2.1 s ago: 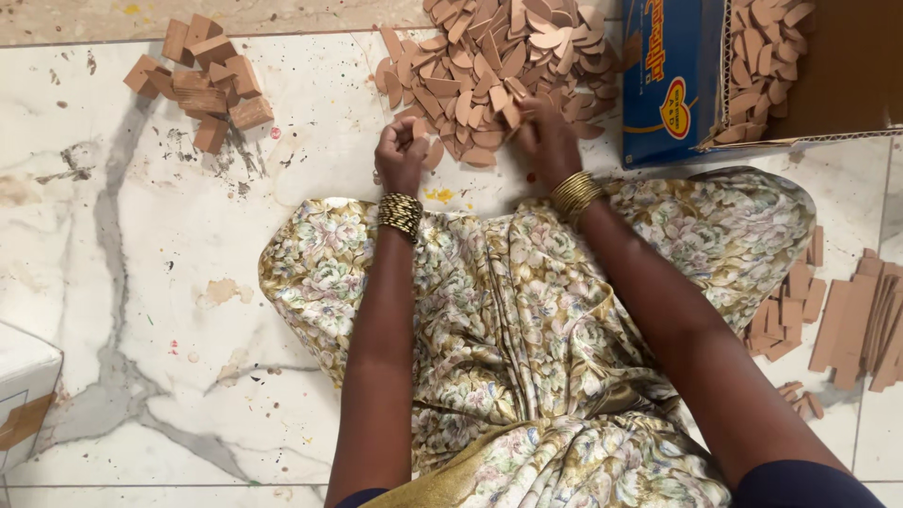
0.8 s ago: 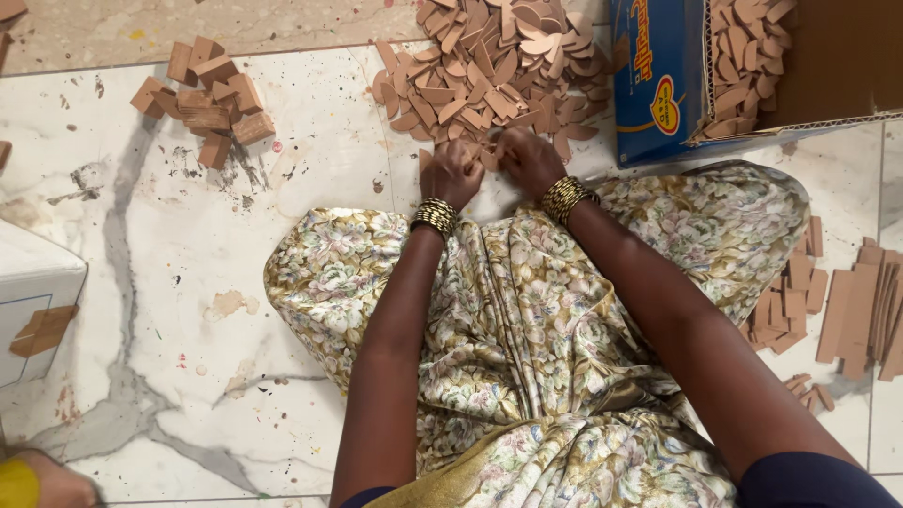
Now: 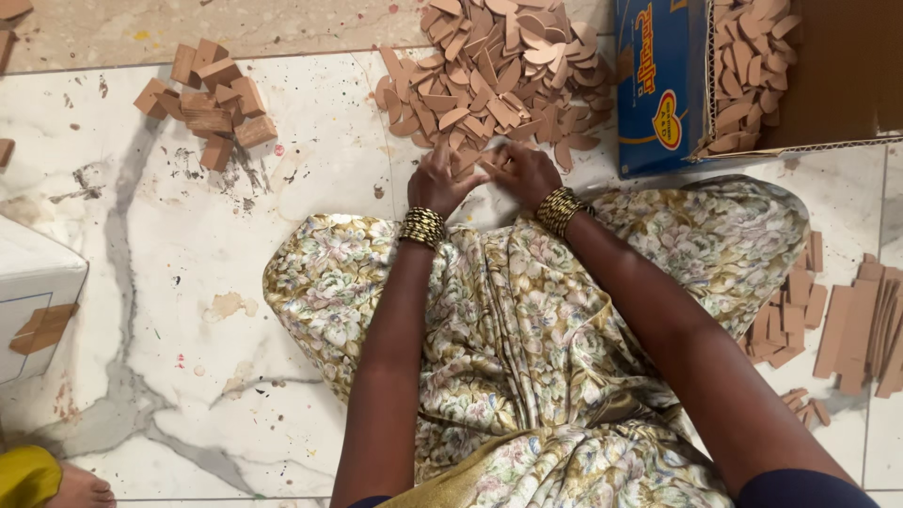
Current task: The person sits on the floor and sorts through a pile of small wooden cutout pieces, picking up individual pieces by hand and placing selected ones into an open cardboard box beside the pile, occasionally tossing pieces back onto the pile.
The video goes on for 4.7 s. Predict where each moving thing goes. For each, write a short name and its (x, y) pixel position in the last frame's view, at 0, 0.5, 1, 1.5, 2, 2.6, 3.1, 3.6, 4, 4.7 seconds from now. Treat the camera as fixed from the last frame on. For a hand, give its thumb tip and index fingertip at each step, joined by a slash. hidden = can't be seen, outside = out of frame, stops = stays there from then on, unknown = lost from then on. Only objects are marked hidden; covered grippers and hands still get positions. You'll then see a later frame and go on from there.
pile of curved wooden cutouts: (494, 79) (494, 79) (494, 79) (494, 79) (494, 79) (494, 79) (479, 68) (476, 71) (475, 66) (451, 67)
handful of wooden cutouts: (497, 159) (516, 160) (504, 169) (523, 144) hidden hidden hidden hidden hidden hidden
left hand: (485, 175)/(454, 155) (448, 176)/(420, 178) (467, 167)/(450, 174) (437, 141)/(412, 106) (416, 121)/(417, 117) (419, 134)/(403, 128) (423, 137)/(406, 128) (427, 137)/(411, 128) (453, 121)/(430, 103) (453, 126)/(425, 110)
right hand: (488, 176)/(501, 167) (510, 151)/(506, 142) (498, 155)/(488, 150) (526, 114)/(518, 120) outside (537, 57)/(582, 18) (488, 142)/(506, 90) (519, 152)/(525, 115) (527, 113)/(528, 89) (479, 111)/(484, 94)

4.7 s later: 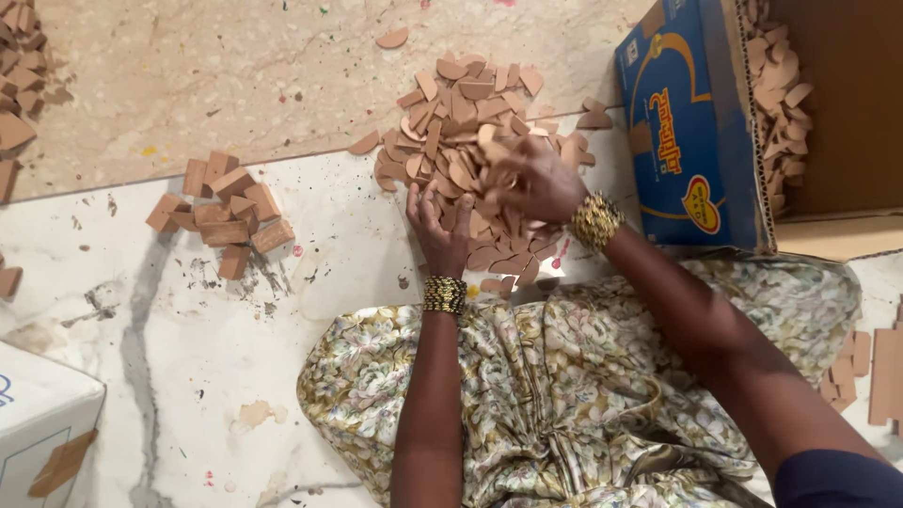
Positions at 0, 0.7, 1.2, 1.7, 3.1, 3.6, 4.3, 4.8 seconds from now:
pile of curved wooden cutouts: (468, 158) (482, 192) (481, 197) (495, 199) (512, 216) (500, 209) (495, 185) (495, 185)
left hand: (466, 199)/(435, 184) (442, 196)/(418, 187) (427, 201)/(406, 194) (422, 199)/(396, 195) (451, 194)/(441, 184) (411, 201)/(394, 191) (462, 261)/(427, 214) (448, 278)/(428, 233)
right hand: (491, 183)/(493, 165) (446, 165)/(460, 147) (396, 102)/(393, 50) (444, 196)/(458, 177) (559, 121)/(564, 121) (541, 196)/(536, 184) (509, 271)/(492, 264) (553, 270)/(550, 274)

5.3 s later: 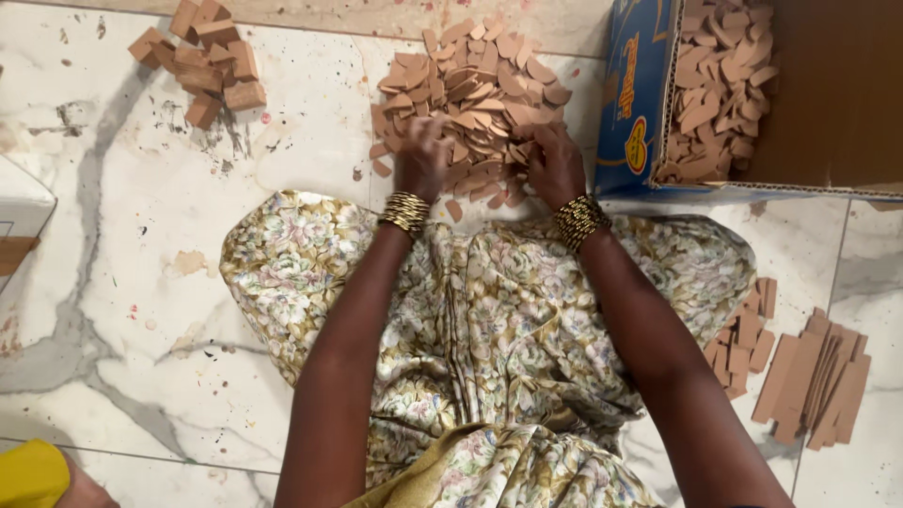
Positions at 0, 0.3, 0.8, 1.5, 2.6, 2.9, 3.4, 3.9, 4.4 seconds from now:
handful of wooden cutouts: hidden hidden hidden (528, 131) (539, 137) (536, 142) (529, 148) (524, 136) (503, 130)
curved wooden cutout: hidden hidden hidden hidden hidden hidden hidden (443, 119) (464, 145)
left hand: (445, 138)/(446, 112) (461, 102)/(461, 97) (482, 140)/(486, 102) (428, 101)/(426, 95) (476, 128)/(458, 119) (471, 125)/(460, 115) (481, 112)/(477, 107) (437, 110)/(451, 118) (456, 119)/(481, 122)
right hand: (534, 146)/(521, 130) (530, 137)/(522, 123) (537, 107)/(536, 102) (516, 122)/(515, 116) (551, 97)/(544, 102) (543, 109)/(537, 103) (527, 118)/(523, 113) (523, 112)/(518, 101) (491, 131)/(488, 105)

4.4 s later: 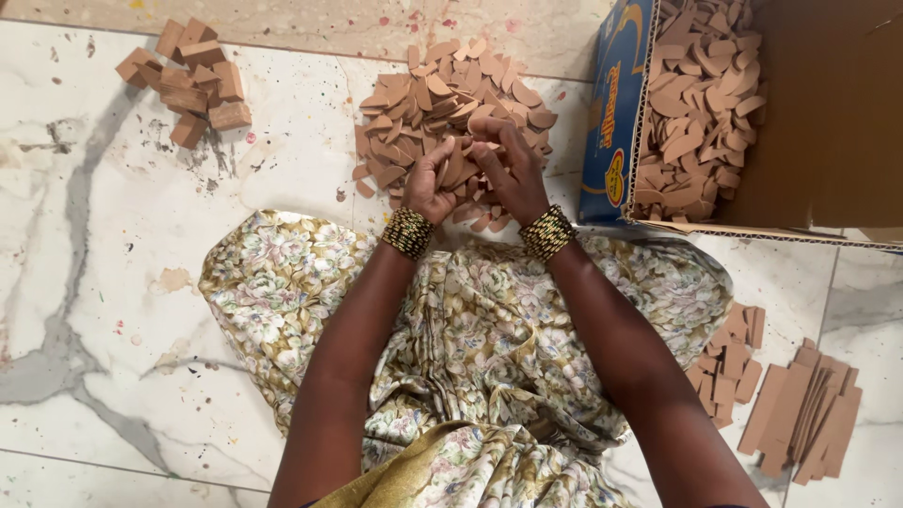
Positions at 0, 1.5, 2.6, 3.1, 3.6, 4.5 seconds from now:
handful of wooden cutouts: hidden hidden hidden hidden (502, 151) (488, 167)
left hand: (445, 137)/(470, 139) (446, 163)/(441, 140) (431, 149)/(431, 137) (452, 158)/(449, 144) (454, 157)/(447, 151) (480, 194)/(453, 141)
right hand: (475, 154)/(473, 127) (498, 159)/(487, 125) (506, 157)/(499, 144) (489, 168)/(500, 161) (494, 148)/(489, 138) (481, 163)/(477, 140)

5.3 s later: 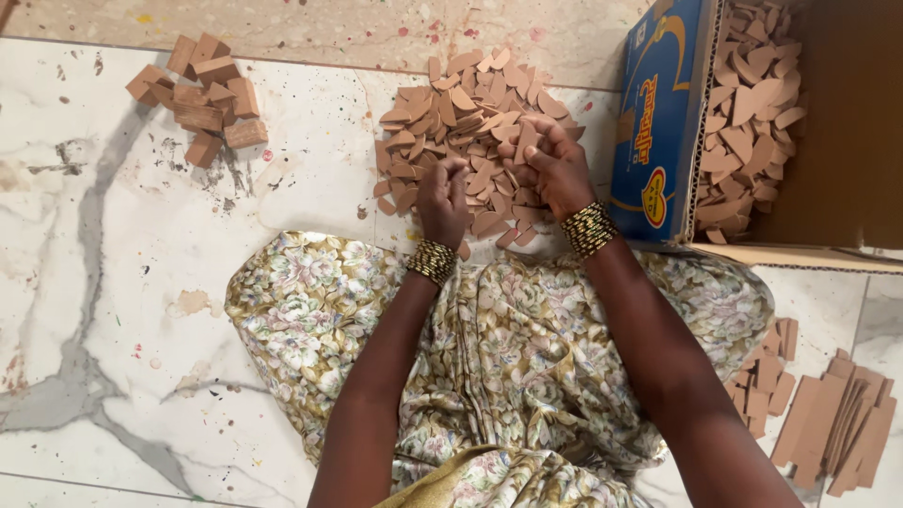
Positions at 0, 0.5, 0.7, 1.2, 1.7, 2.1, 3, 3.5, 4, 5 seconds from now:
handful of wooden cutouts: (526, 143) (536, 159) (520, 168) (515, 183) (547, 166) (540, 169) (500, 185) (759, 85) hidden hidden
left hand: (468, 170)/(465, 168) (466, 169)/(466, 163) (480, 179)/(479, 166) (460, 171)/(464, 163) (440, 173)/(415, 145) (427, 156)/(435, 159) (471, 187)/(472, 177) (432, 166)/(432, 161) (426, 177)/(392, 155) (478, 198)/(476, 175)
right hand: (528, 148)/(524, 121) (531, 166)/(530, 146) (517, 178)/(517, 158) (504, 177)/(503, 167) (541, 156)/(539, 151) (547, 152)/(532, 142) (494, 178)/(492, 170) (775, 94)/(768, 87) (510, 210)/(495, 197) (506, 201)/(498, 180)

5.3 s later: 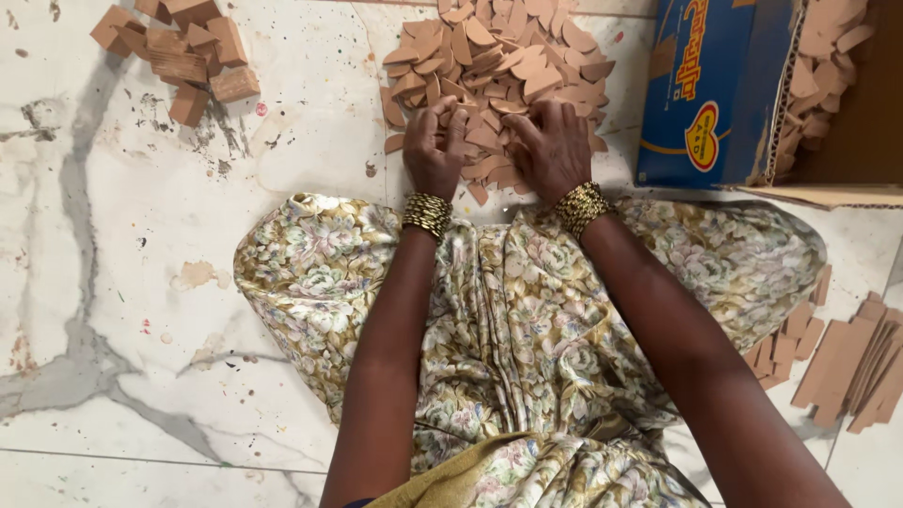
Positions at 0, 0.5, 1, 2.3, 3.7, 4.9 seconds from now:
left hand: (464, 113)/(457, 103) (450, 113)/(440, 111) (486, 138)/(476, 123) (471, 129)/(463, 123) (493, 153)/(482, 133) (401, 114)/(432, 106)
right hand: (516, 148)/(511, 125) (530, 98)/(536, 103) (525, 119)/(529, 108) (532, 142)/(541, 149) (523, 150)/(533, 135) (483, 113)/(494, 110)

